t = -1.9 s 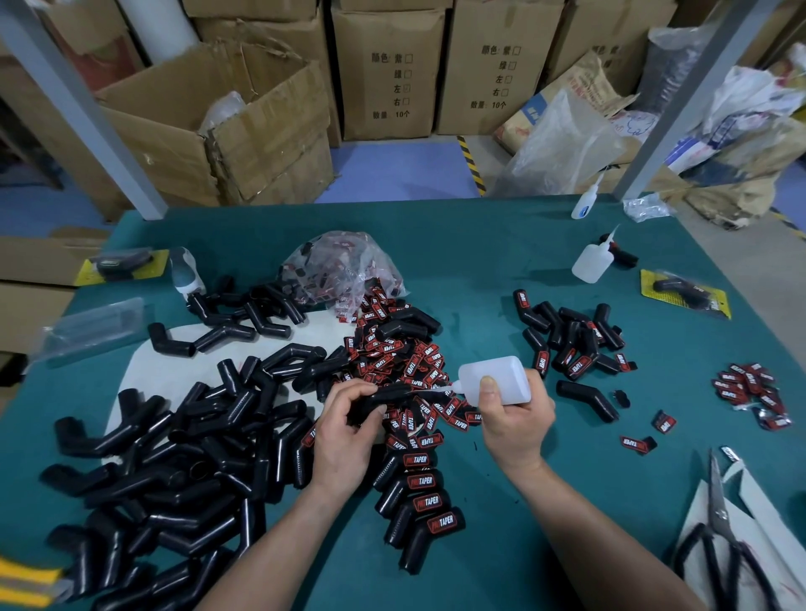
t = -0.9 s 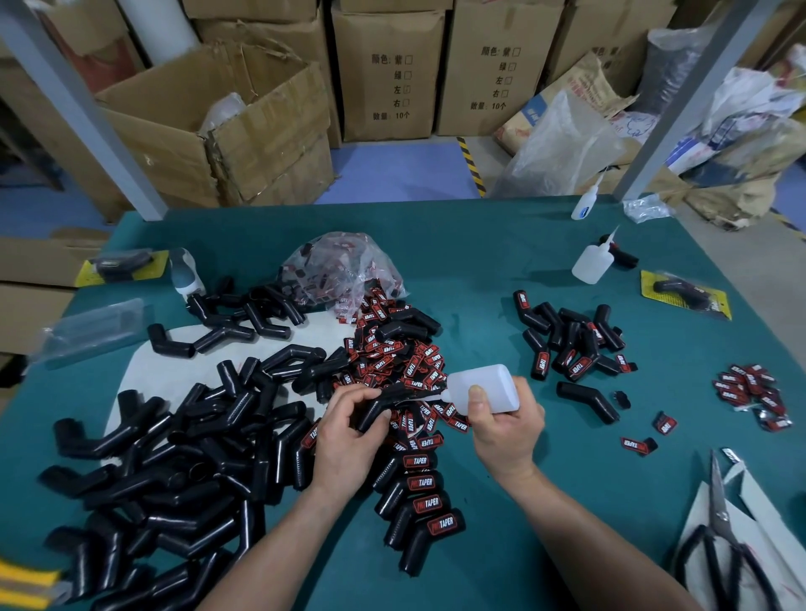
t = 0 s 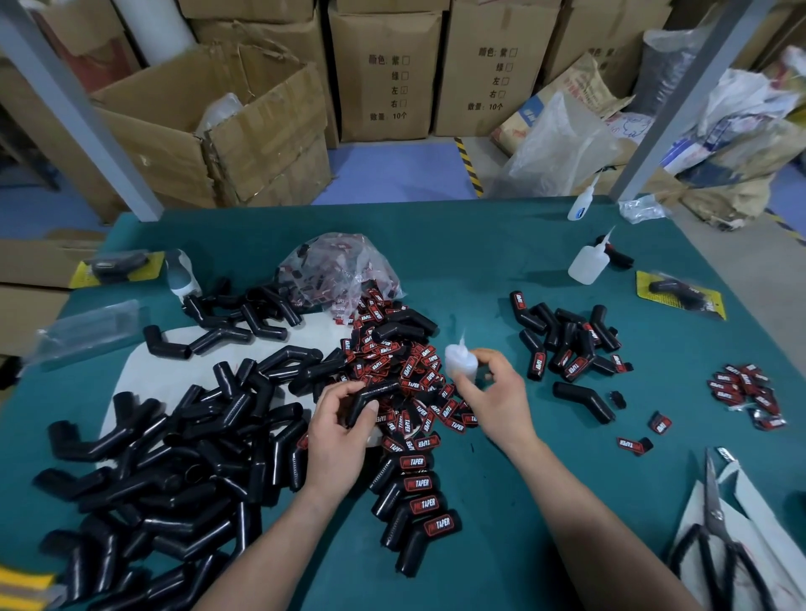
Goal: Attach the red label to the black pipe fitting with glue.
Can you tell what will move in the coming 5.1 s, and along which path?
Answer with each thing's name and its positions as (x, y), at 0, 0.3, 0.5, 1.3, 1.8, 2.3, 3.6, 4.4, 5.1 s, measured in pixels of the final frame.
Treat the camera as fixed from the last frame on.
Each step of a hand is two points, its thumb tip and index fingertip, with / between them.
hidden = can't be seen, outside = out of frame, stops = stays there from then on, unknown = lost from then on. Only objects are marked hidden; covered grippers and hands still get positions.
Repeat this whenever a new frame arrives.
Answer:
small red label: hidden hidden hidden hidden (403, 384) (408, 389) (421, 377) (393, 398) (391, 401)
right hand: (454, 376)/(461, 362) (452, 377)/(466, 364) (475, 364)/(493, 349) (397, 379)/(395, 383) (421, 399)/(404, 382) (413, 403)/(402, 395) (422, 386)/(421, 370) (405, 398)/(398, 391) (402, 395)/(396, 387)

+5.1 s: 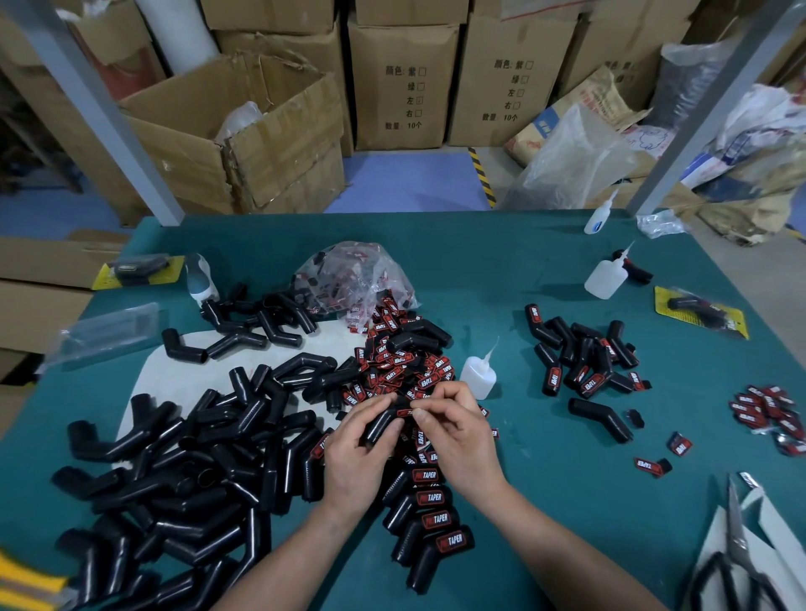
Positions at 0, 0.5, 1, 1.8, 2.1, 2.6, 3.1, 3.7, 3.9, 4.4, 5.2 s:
black angled pipe fitting: (387, 416) (386, 416) (381, 410) (389, 417) (391, 418) (389, 417) (387, 413) (393, 424) (394, 425) (396, 427) (400, 430)
small red label: (405, 412) (405, 412) (400, 405) (408, 412) (410, 416) (407, 412) (402, 410) (410, 425) (411, 428) (413, 428) (419, 429)
left hand: (397, 417)/(391, 388) (394, 420)/(390, 395) (388, 413)/(381, 395) (395, 418)/(390, 399) (400, 420)/(394, 399) (396, 421)/(391, 402) (394, 415)/(392, 398) (399, 428)/(401, 401) (400, 429)/(400, 402) (398, 432)/(386, 416) (406, 433)/(394, 414)
right hand: (417, 407)/(411, 398) (416, 409)/(411, 400) (415, 410)/(415, 401) (403, 421)/(405, 428) (403, 423)/(407, 434) (410, 416)/(412, 434) (416, 410)/(410, 431) (407, 425)/(407, 438) stops

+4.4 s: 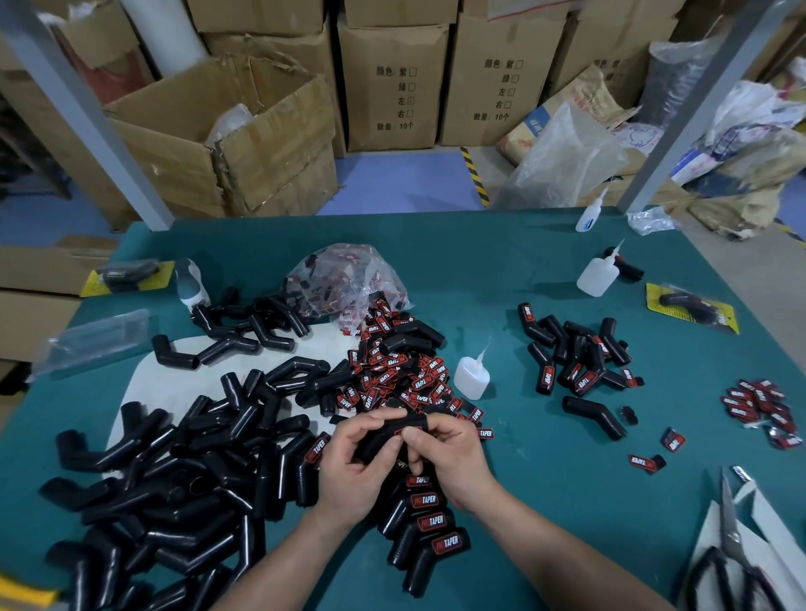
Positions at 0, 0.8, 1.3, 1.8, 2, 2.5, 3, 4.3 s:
left hand: (392, 435)/(379, 419) (400, 436)/(387, 417) (391, 429)/(381, 420) (392, 430)/(393, 418) (393, 431)/(389, 419) (393, 432)/(393, 424) (391, 431)/(393, 421) (394, 436)/(393, 430)
right hand: (401, 427)/(404, 440) (402, 431)/(403, 436) (404, 424)/(400, 433) (404, 425)/(406, 439) (405, 423)/(406, 438) (401, 429)/(402, 436) (405, 424)/(407, 440) (407, 423)/(427, 449)

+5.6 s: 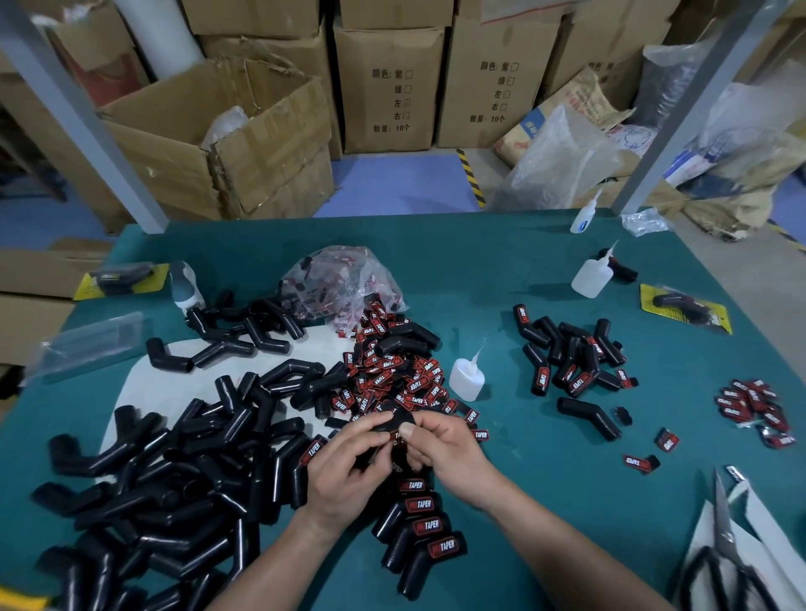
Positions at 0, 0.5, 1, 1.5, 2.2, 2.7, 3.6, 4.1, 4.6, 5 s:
left hand: (388, 437)/(383, 428) (397, 443)/(394, 432) (391, 436)/(388, 425) (387, 432)/(386, 422) (393, 434)/(390, 423) (385, 433)/(381, 424) (399, 438)/(398, 423) (399, 441)/(400, 431) (395, 439)/(391, 426) (396, 439)/(392, 427)
right hand: (399, 424)/(399, 442) (401, 430)/(393, 433) (401, 423)/(401, 431) (409, 416)/(403, 426) (408, 424)/(408, 434) (404, 421)/(402, 425) (410, 426)/(410, 440) stops

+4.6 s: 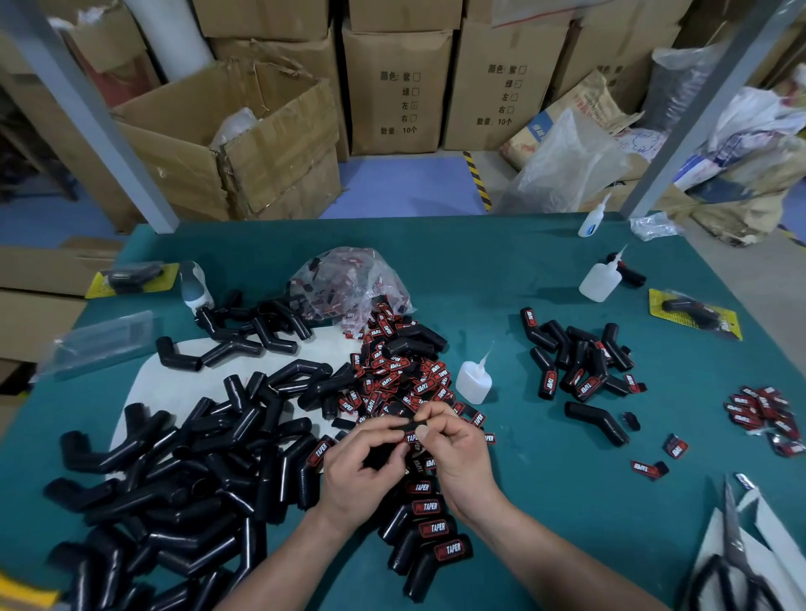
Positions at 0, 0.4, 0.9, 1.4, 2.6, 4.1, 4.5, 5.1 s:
small red label: (411, 437) (413, 435) (409, 432) hidden hidden (399, 422) (406, 425) (408, 428)
left hand: (402, 441)/(398, 428) (403, 441)/(399, 429) (396, 437)/(392, 426) (401, 439)/(397, 428) (404, 446)/(398, 425) (381, 422)/(380, 419) (396, 435)/(399, 423) (396, 430)/(399, 420)
right hand: (414, 431)/(419, 445) (416, 432)/(419, 443) (421, 414)/(407, 429) (413, 431)/(417, 446) (405, 441)/(399, 434) (407, 422)/(406, 421) (408, 426)/(405, 428) (413, 428)/(409, 425)

